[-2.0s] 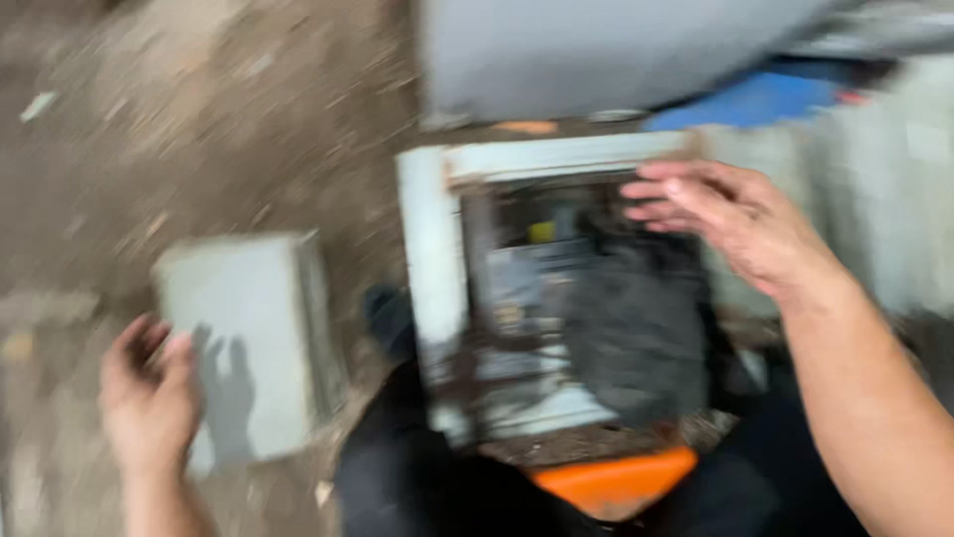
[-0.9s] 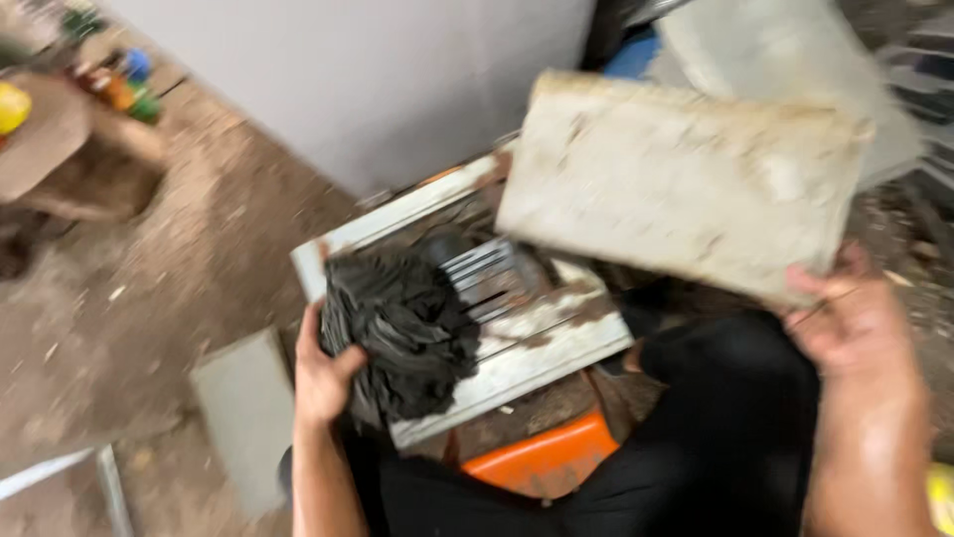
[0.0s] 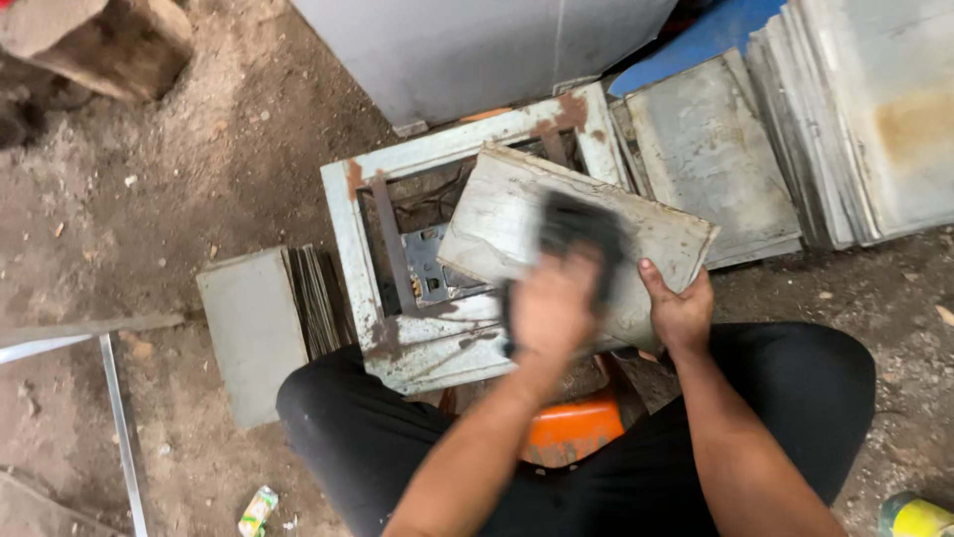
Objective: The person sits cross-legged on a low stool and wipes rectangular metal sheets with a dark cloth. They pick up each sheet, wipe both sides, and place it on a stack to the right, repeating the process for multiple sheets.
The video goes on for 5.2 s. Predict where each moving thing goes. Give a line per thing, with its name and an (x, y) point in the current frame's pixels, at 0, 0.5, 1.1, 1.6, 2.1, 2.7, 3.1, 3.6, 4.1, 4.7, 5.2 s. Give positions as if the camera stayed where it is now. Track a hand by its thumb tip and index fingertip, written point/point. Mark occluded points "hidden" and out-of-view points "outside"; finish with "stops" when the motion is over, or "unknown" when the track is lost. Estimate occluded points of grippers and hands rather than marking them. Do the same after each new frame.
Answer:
dark cloth: (566, 261) (514, 266) (571, 267) (469, 245) (491, 195) (521, 182) (559, 192) (628, 242) (665, 239) (656, 239) (450, 177)
left hand: (584, 294)/(573, 245) (556, 306)/(518, 257) (593, 301)/(566, 258) (500, 261)/(463, 234) (506, 189)/(470, 159) (536, 187)/(509, 140) (573, 192)/(545, 141) (619, 234)/(603, 181) (663, 263)/(649, 214) (654, 255)/(641, 199) (440, 175)/(391, 138)
right hand: (643, 251)/(668, 232) (640, 254)/(666, 230) (647, 252)/(667, 222) (646, 261)/(666, 237) (649, 260)/(666, 243) (650, 258)/(666, 244) (653, 267)/(666, 247) (655, 271)/(668, 244) (664, 275)/(678, 234) (670, 252)/(670, 235) (661, 263)/(666, 261)

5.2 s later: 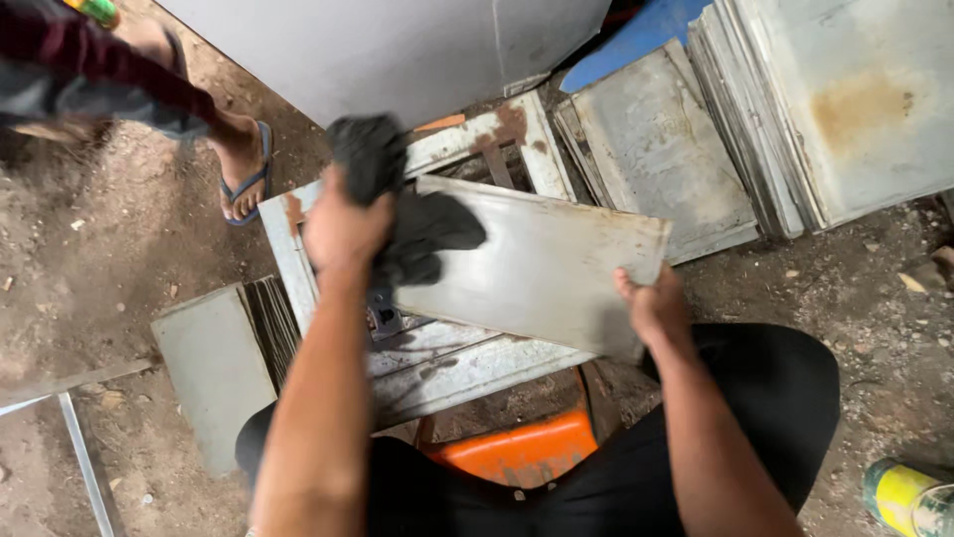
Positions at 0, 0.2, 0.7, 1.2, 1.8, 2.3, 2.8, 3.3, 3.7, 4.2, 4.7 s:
dark cloth: (395, 201) (274, 238) (499, 291) (327, 309) (418, 276) (411, 309) (424, 264) (441, 264) (357, 306) (406, 335) (413, 350)
stained rectangular metal sheet: (529, 268) (536, 275) (557, 311) (516, 288) (552, 269) (551, 269) (559, 268) (556, 271) (571, 296) stops
left hand: (383, 201)/(329, 168) (288, 251)/(254, 222) (531, 345)/(537, 283) (333, 324)/(309, 291) (478, 307)/(450, 250) (444, 301)/(420, 271) (442, 265)/(439, 224) (448, 264)/(443, 221) (350, 299)/(334, 269) (463, 340)/(450, 296) (462, 343)/(459, 313)
right hand: (616, 268)/(623, 263) (622, 265)/(643, 250) (614, 246)/(641, 204) (446, 333)/(469, 266) (592, 304)/(701, 260) (591, 308)/(693, 255) (595, 305)/(692, 249) (595, 307)/(689, 245) (546, 264)/(585, 206) (485, 267)/(506, 229) (491, 265)/(509, 231)

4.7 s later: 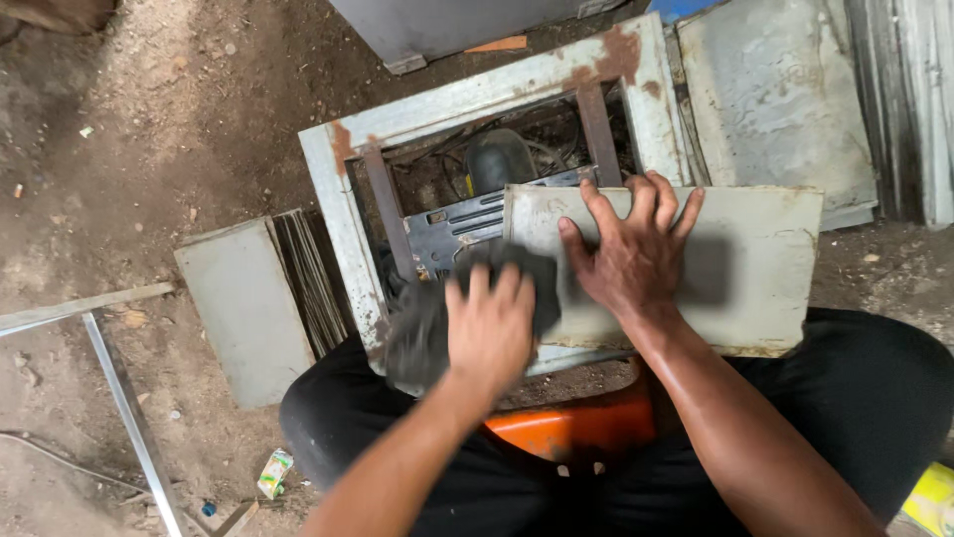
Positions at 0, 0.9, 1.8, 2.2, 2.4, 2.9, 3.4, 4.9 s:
dark cloth: (465, 313) (486, 310) (478, 206) (313, 193) (364, 244) (502, 310) (540, 174) (519, 301)
stained rectangular metal sheet: (659, 268) (657, 271) (655, 268) (632, 223) (630, 219) (648, 261) (631, 278) (633, 258)
left hand: (520, 310)/(519, 277) (553, 323)/(560, 292) (507, 172)/(506, 131) (271, 180)/(260, 152) (331, 217)/(316, 188) (546, 377)/(564, 336) (606, 185)/(610, 154) (568, 318)/(576, 288)
right hand: (564, 225)/(588, 185) (597, 220)/(602, 189) (595, 215)/(608, 181) (529, 242)/(534, 188) (558, 210)/(602, 151) (641, 246)/(667, 194) (634, 260)/(642, 215) (639, 244)/(644, 195)

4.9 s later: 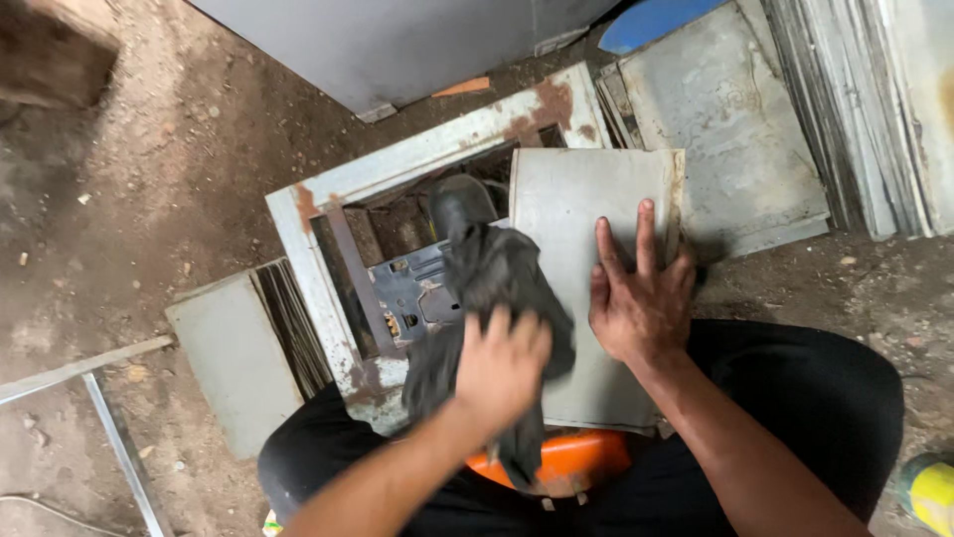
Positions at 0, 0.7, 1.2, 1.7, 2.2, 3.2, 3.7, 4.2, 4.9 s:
dark cloth: (489, 336) (432, 357) (375, 312) (434, 311) (458, 341) (365, 297) (451, 334) (452, 316) (426, 389)
stained rectangular metal sheet: (593, 286) (588, 272) (612, 275) (641, 286) (638, 288) (587, 273) (593, 283) (596, 280) (603, 263)
left hand: (537, 349)/(543, 318) (434, 411)/(450, 381) (383, 316)/(368, 281) (511, 295)/(504, 260) (516, 355)/(509, 318) (358, 291)/(350, 259) (522, 352)/(521, 314) (523, 364)/(513, 315) (407, 427)/(417, 373)
right hand: (598, 273)/(597, 226) (585, 256)/(608, 191) (538, 271)/(556, 189) (559, 247)/(585, 218) (560, 244)/(584, 219) (515, 352)/(494, 289) (562, 271)/(591, 209) (564, 271)/(594, 210) (610, 195)/(664, 154)

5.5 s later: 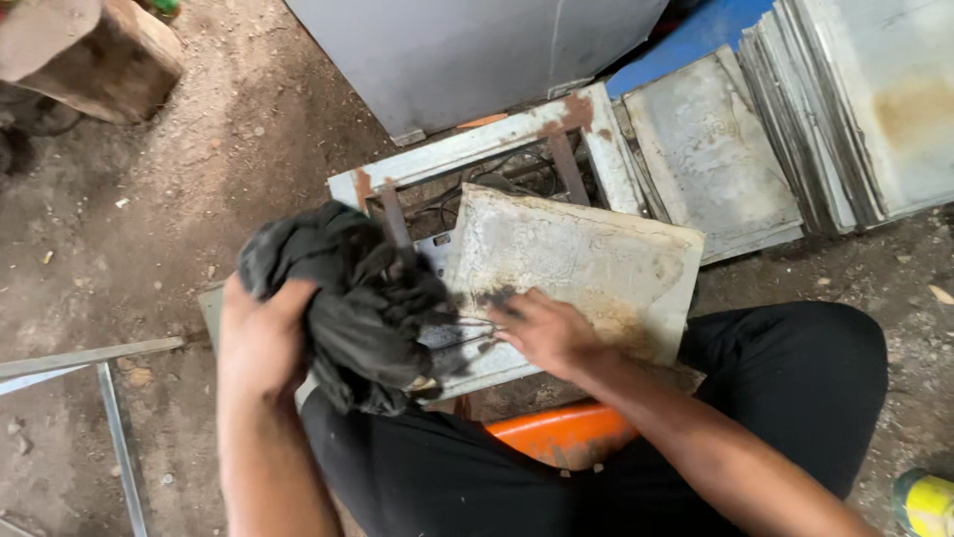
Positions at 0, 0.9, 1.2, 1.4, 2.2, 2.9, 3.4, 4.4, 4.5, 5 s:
dark cloth: (350, 301) (480, 298) (591, 308) (552, 307) (499, 296) (455, 263) (541, 371) (484, 356) (495, 334) (489, 339)
stained rectangular metal sheet: (574, 276) (574, 276) (568, 274) (566, 271) (558, 272) (539, 228) (587, 265) (592, 273) stops
left hand: (309, 276)/(306, 236) (497, 296)/(473, 267) (596, 326)/(580, 288) (561, 331)/(546, 289) (522, 312)/(494, 283) (471, 255)/(437, 219) (553, 391)/(524, 323) (509, 384)/(514, 318) (531, 352)/(533, 291) (520, 354)/(519, 290)
right hand: (518, 332)/(505, 305) (640, 256)/(654, 251) (645, 256)/(655, 251) (645, 255)/(652, 249) (638, 255)/(638, 252) (624, 256)/(626, 259) (631, 204)/(655, 182) (612, 211)/(676, 182) stops

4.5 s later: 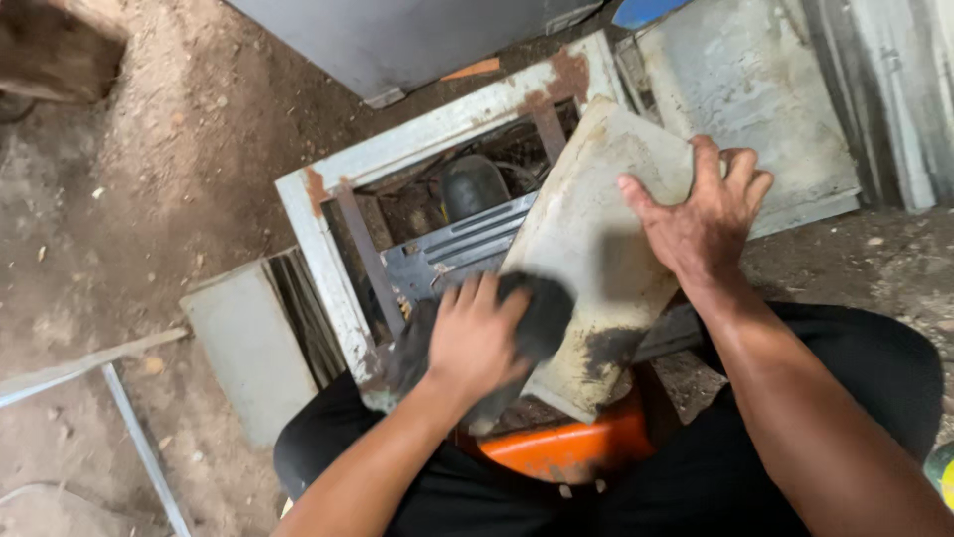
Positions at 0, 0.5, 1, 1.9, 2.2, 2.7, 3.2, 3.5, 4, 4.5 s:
dark cloth: (484, 340) (477, 347) (565, 178) (497, 303) (553, 138) (546, 170) (408, 400) (392, 382) (419, 347) (486, 290)
stained rectangular metal sheet: (599, 260) (597, 261) (595, 273) (600, 270) (592, 276) (593, 275) (588, 257) (618, 238) (651, 218) (655, 228)
left hand: (526, 358)/(525, 290) (513, 360)/(508, 289) (600, 198)/(592, 123) (534, 307)/(517, 236) (602, 137)/(584, 74) (596, 178)/(585, 103) (430, 423)/(431, 375) (383, 403)/(346, 361) (431, 362)/(405, 318) (529, 258)/(516, 206)
right hand: (619, 188)/(697, 144) (619, 183)/(696, 144) (631, 182)/(691, 150) (646, 174)/(688, 153) (644, 177)/(685, 152) (645, 176)/(685, 150) (659, 156)/(720, 136) (695, 166)/(706, 167) (552, 188)/(554, 144) (575, 172)/(608, 151)

